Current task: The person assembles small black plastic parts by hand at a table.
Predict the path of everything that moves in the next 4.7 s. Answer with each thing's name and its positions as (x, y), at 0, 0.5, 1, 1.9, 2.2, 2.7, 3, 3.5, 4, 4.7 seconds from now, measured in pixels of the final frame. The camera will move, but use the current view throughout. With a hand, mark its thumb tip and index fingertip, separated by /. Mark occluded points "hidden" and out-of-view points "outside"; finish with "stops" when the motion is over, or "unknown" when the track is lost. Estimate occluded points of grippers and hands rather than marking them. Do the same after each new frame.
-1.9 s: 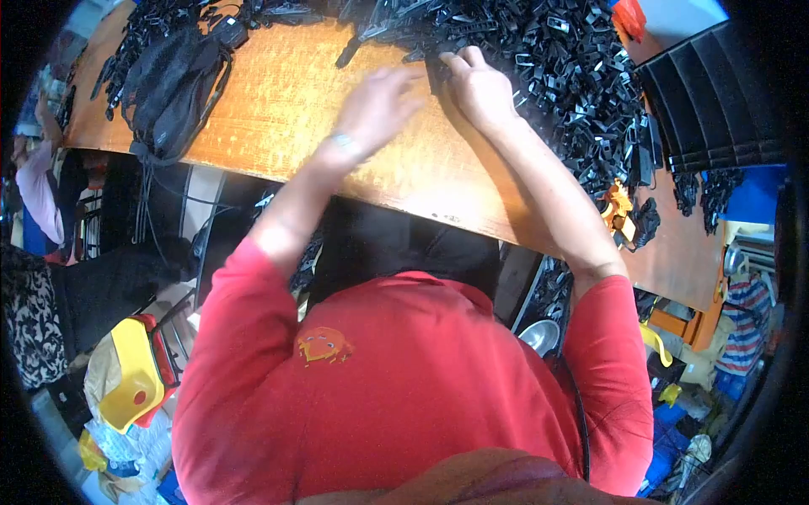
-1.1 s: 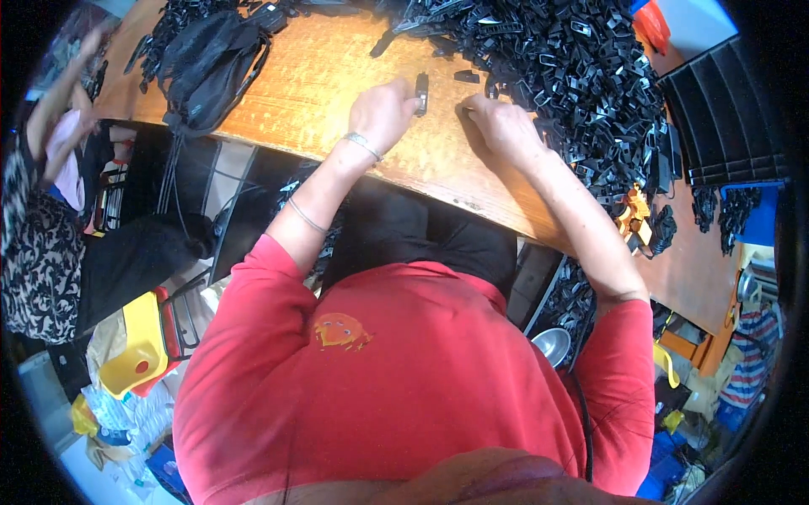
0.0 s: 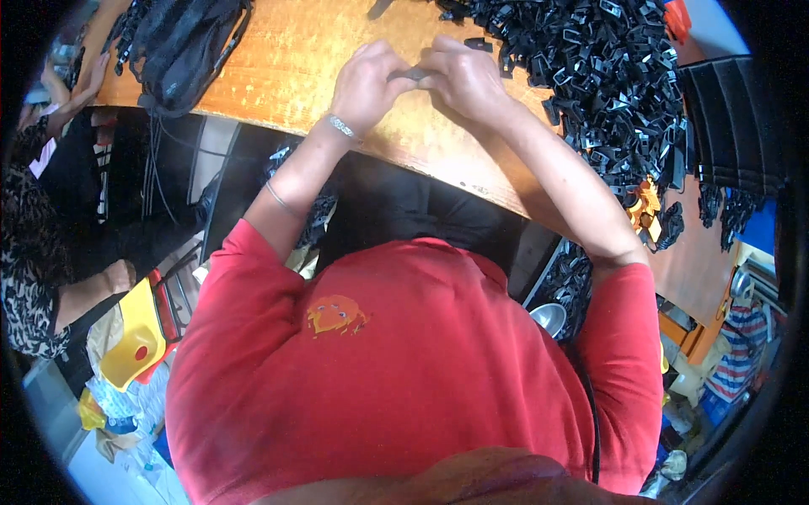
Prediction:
small black plastic cap: (478, 44) (475, 53) (471, 63) (412, 79) (389, 84) hidden hidden hidden hidden hidden
long black plastic clip: hidden hidden hidden hidden hidden hidden hidden (396, 12) (412, 77) (405, 85)
small black plastic cap: hidden hidden hidden hidden hidden hidden hidden hidden (452, 72) (426, 78)
left hand: (410, 85)/(401, 72) (299, 96)/(300, 82) (376, 26)/(385, 18) (384, 91)/(374, 79) (378, 91)/(367, 84) (396, 31)/(410, 7) (447, 21)/(457, 4) (404, 27)/(399, 5) (407, 83)/(412, 58) (395, 94)/(388, 83)
right hand: (422, 82)/(426, 68) (474, 50)/(470, 40) (453, 67)/(454, 55) (419, 88)/(420, 74) (395, 93)/(403, 85) (500, 72)/(502, 64) (476, 74)/(482, 74) (466, 88)/(472, 83) (441, 84)/(447, 65) (434, 85)/(430, 69)

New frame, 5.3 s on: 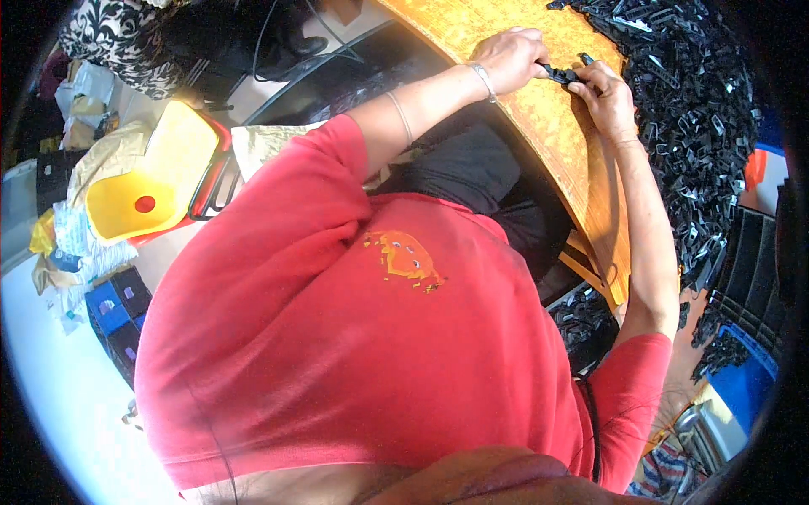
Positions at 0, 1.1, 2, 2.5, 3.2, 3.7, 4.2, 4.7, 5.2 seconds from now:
long black plastic clip: (556, 74) (513, 65) hidden hidden hidden hidden hidden hidden hidden
small black plastic cap: (571, 77) (527, 70) hidden hidden hidden hidden hidden hidden hidden
long black plastic clip: (588, 61) (588, 61) (588, 61) (588, 61) (588, 61) (603, 72) (587, 77) (569, 57) (568, 92)
left hand: (548, 75)/(543, 63) (501, 70)/(500, 57) (409, 145)/(412, 147) (410, 143)/(407, 145) (432, 117)/(439, 115) (598, 71)/(605, 61) (582, 77)/(579, 64) (576, 77)/(580, 62) (563, 94)/(571, 81)
right hand: (572, 86)/(577, 71) (550, 91)/(554, 80) (555, 93)/(558, 89) (561, 91)/(562, 88) (622, 120)/(622, 113) (630, 103)/(634, 95) (617, 90)/(620, 81) (611, 98)/(620, 98) (612, 126)/(616, 125)

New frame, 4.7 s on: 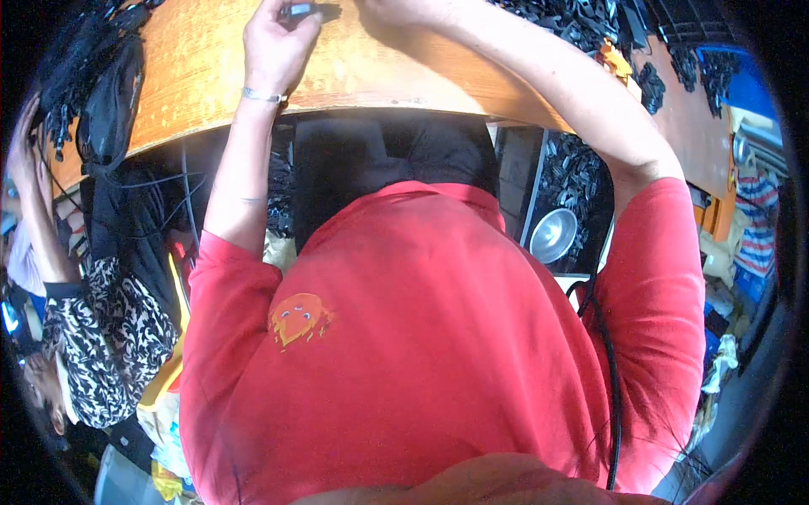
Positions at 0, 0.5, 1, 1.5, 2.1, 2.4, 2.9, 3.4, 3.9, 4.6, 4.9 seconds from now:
long black plastic clip: (301, 10) (336, 32) (328, 40) (320, 48) (312, 45) hidden hidden hidden hidden hidden hidden
small black plastic cap: hidden hidden (365, 27) (352, 33) (323, 38) hidden hidden hidden hidden hidden hidden
long black plastic clip: hidden hidden hidden hidden hidden hidden outside (272, 8) (270, 30) (226, 87) (169, 24)
small black plastic cap: hidden hidden hidden hidden hidden hidden hidden (356, 6) (326, 12) (267, 85) hidden
left hand: (320, 19)/(309, 4) (330, 42)/(323, 25) (324, 48)/(315, 38) (315, 57)/(307, 47) (317, 51)/(305, 45) (215, 114)/(215, 101) outside (305, 11)/outside (299, 37)/(290, 28) (237, 94)/(237, 83) outside
right hand: outside (392, 13)/(399, 4) (383, 37)/(366, 25) (359, 43)/(357, 26) (324, 49)/(326, 37) (410, 5)/outside outside (357, 20)/(357, 5) (335, 16)/(334, 2) (306, 51)/(315, 41) outside

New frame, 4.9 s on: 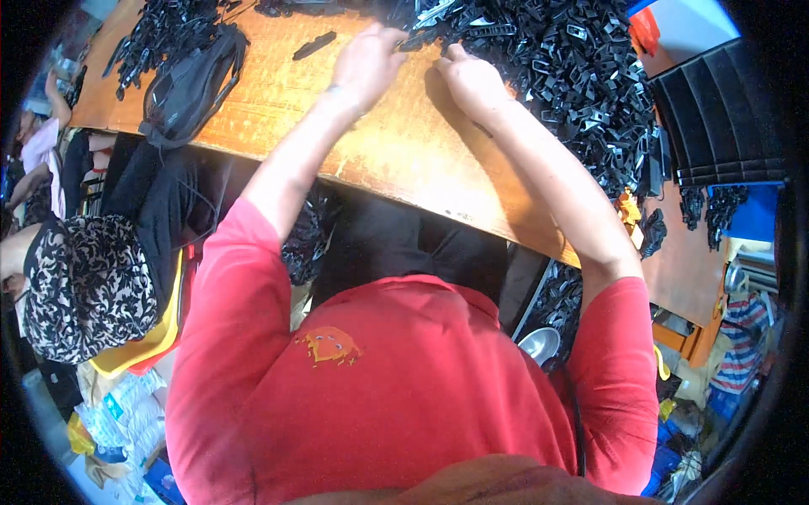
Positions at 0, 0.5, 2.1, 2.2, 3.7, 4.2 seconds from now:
long black plastic clip: (411, 43) (402, 73) hidden hidden hidden hidden
long black plastic clip: hidden hidden (382, 45) (382, 45) (366, 124) hidden
left hand: (402, 53)/(402, 36) (400, 84)/(384, 74) (331, 87)/(328, 69) (346, 74)/(339, 55) (361, 131)/(355, 120) (264, 173)/(262, 158)
right hand: (450, 76)/(445, 72) (428, 129)/(442, 114) (434, 82)/(433, 79) (433, 81)/(432, 78) (386, 124)/(383, 111) (467, 129)/(478, 114)

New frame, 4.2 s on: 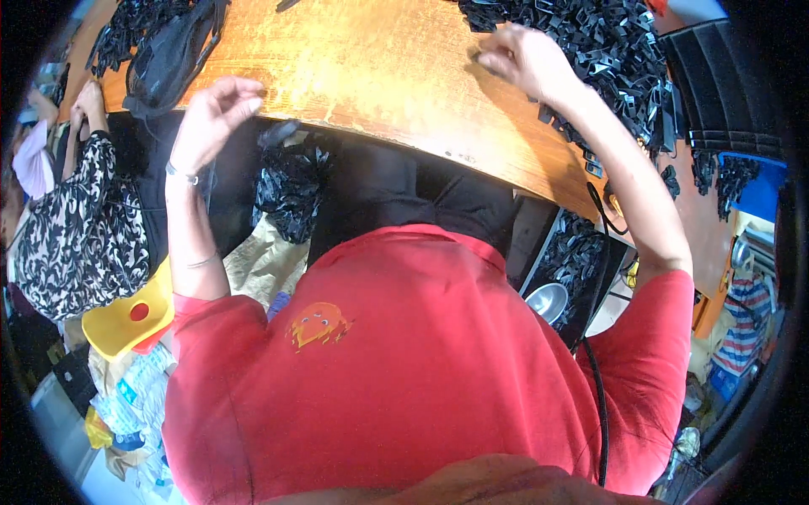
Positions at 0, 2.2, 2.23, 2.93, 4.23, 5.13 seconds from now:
long black plastic clip: hidden hidden hidden outside (397, 62) (385, 57)
small black plastic cap: hidden hidden hidden hidden (458, 54) (399, 55)
left hand: (262, 101)/(260, 88) (297, 40)/(300, 24) (308, 27)/(311, 11) outside (387, 66)/(382, 54) (389, 66)/(382, 57)
right hand: (478, 59)/(490, 47) (444, 48)/(450, 38) (440, 53)/(445, 43) (441, 66)/(443, 62) (450, 63)/(448, 44) (404, 64)/(409, 55)

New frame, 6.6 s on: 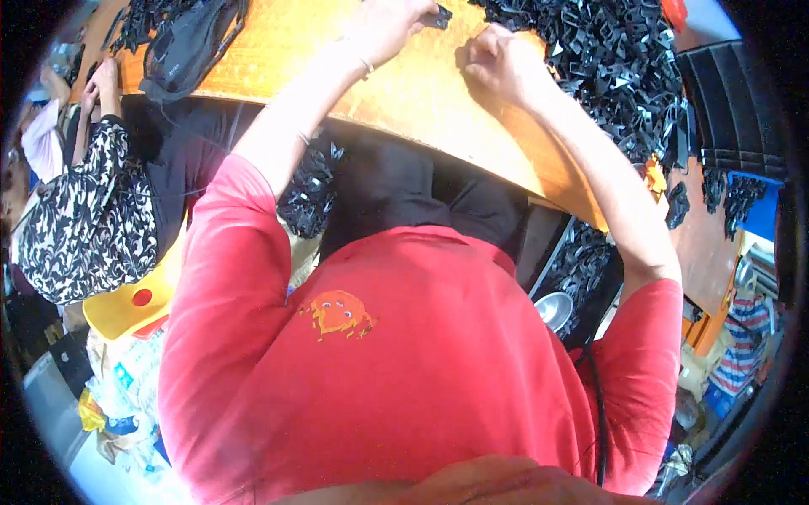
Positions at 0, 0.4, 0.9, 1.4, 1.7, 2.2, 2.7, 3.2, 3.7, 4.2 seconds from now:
long black plastic clip: (432, 20) (428, 38) (404, 50) (397, 61) hidden hidden hidden hidden hidden hidden
small black plastic cap: hidden (477, 68) (432, 48) (410, 60) hidden hidden hidden hidden hidden hidden
long black plastic clip: hidden (427, 2) (427, 2) (427, 2) (427, 2) (433, 9) (422, 44) (420, 45) (320, 113) hidden
small black plastic cap: hidden hidden hidden hidden (501, 22) (498, 29) (458, 48) (433, 45) hidden hidden
left hand: (428, 24)/(434, 12) (426, 39)/(426, 27) (402, 57)/(396, 46) (387, 65)/(377, 57) (334, 43)/(340, 22) (425, 15)/(429, 2) (414, 51)/(409, 37) (417, 52)/(412, 41) (310, 56)/(314, 51) outside
right hand: (471, 66)/(482, 57) (458, 78)/(456, 64) (438, 55)/(441, 40) (419, 65)/(420, 59) (501, 27)/(505, 19) (475, 37)/(480, 21) (460, 65)/(463, 51) (449, 52)/(450, 46) (498, 42)/(493, 29) (493, 57)/(488, 45)

